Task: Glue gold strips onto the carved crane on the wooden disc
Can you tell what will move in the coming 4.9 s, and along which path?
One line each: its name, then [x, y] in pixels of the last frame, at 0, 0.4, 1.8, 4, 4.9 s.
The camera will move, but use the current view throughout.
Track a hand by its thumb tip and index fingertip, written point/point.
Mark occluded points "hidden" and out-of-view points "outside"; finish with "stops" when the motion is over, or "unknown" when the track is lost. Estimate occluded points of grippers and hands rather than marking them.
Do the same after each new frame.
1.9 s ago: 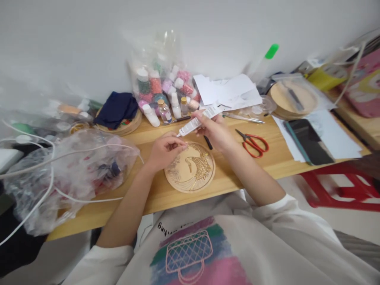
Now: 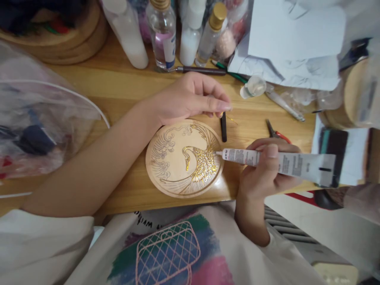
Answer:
white glue tube: [278, 162] [280, 163] [284, 172] [280, 186] [281, 136]
left hand: [237, 109]/[224, 110] [243, 106]/[225, 110] [242, 108]/[224, 110] [238, 109]/[227, 109] [259, 118]/[232, 116]
right hand: [272, 144]/[261, 158] [272, 143]/[262, 156] [276, 151]/[266, 159] [243, 162]/[258, 168] [324, 128]/[307, 129]

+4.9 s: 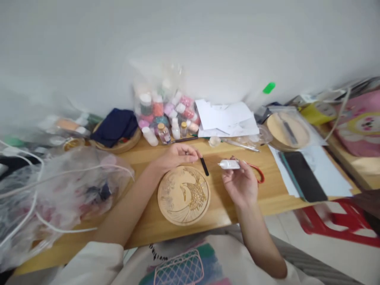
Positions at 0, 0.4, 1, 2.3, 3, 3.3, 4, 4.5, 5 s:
white glue tube: [230, 165] [243, 167] [242, 167] [204, 156] [178, 149] [172, 149] stops
black tweezers: [204, 165] [204, 165] [204, 165] [204, 165] [204, 165] [204, 160] [212, 156] [207, 150] [213, 160]
left hand: [202, 160]/[196, 160] [212, 203]/[209, 213] [214, 197]/[210, 210] [183, 170]/[185, 175] [172, 162]/[173, 165] [189, 166]/[190, 169] [186, 167]/[188, 169] [181, 165]/[184, 167] [181, 168]/[185, 170]
right hand: [239, 157]/[237, 159] [261, 163]/[247, 158] [262, 163]/[245, 157] [212, 158]/[207, 153] [207, 162]/[208, 164] [203, 155]/[204, 156] [208, 146]/[208, 149] [204, 154]/[202, 146] [204, 156]/[206, 154]

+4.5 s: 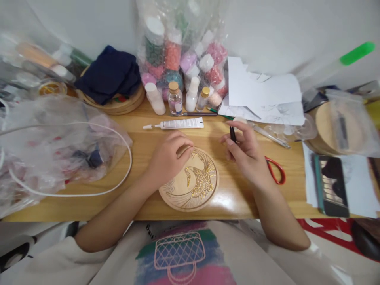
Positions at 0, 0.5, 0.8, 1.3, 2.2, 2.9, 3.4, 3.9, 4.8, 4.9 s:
black tweezers: hidden hidden hidden [216, 159] [202, 157] [210, 158] [210, 157] [205, 154] [228, 157] [227, 157]
left hand: [191, 147]/[194, 149] [189, 150]/[194, 154] [187, 145]/[193, 147] [186, 146]/[196, 147] [187, 147]/[197, 148] [187, 147]/[196, 148] [193, 152]/[197, 148] [194, 151]/[197, 148] [186, 176]/[193, 156] [187, 176]/[193, 157]
right hand: [225, 140]/[225, 127] [228, 144]/[231, 141] [235, 139]/[223, 136] [209, 162]/[207, 154] [201, 160]/[201, 156] [201, 159]/[200, 157] [201, 162]/[199, 161] stops

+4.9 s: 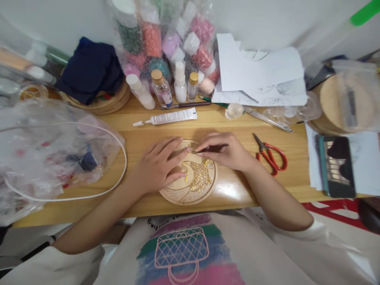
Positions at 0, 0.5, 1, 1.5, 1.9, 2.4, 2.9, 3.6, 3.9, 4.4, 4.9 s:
black tweezers: [211, 148] [211, 148] [211, 148] [211, 148] [212, 148] [211, 148] [238, 162] [239, 169] stops
thin gold strip: [192, 150] [192, 151] [193, 151] [193, 151] [193, 151] [194, 151] [210, 162] [212, 166] stops
left hand: [184, 171]/[188, 150] [184, 170]/[188, 149] [185, 170]/[188, 146] [186, 170]/[189, 146] [184, 170]/[188, 150] [183, 169]/[189, 148] [186, 173]/[188, 151] [205, 186]/[204, 166] stops
right hand: [197, 156]/[194, 154] [197, 156]/[194, 154] [196, 156]/[194, 155] [196, 157]/[195, 154] [196, 156]/[195, 154] [195, 156]/[194, 154] [218, 165]/[217, 164] [224, 170]/[220, 170] stops

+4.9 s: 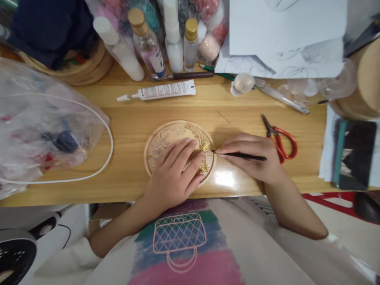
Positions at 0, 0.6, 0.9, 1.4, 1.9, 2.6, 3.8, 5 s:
black tweezers: [240, 155] [240, 154] [241, 154] [240, 154] [240, 154] [251, 147] [252, 146] [240, 152]
right hand: [222, 155]/[217, 156] [222, 155]/[216, 156] [223, 155]/[217, 155] [223, 155]/[217, 155] [222, 155]/[217, 156] [227, 148]/[225, 146] [228, 148]/[226, 147] [220, 154]/[217, 154]

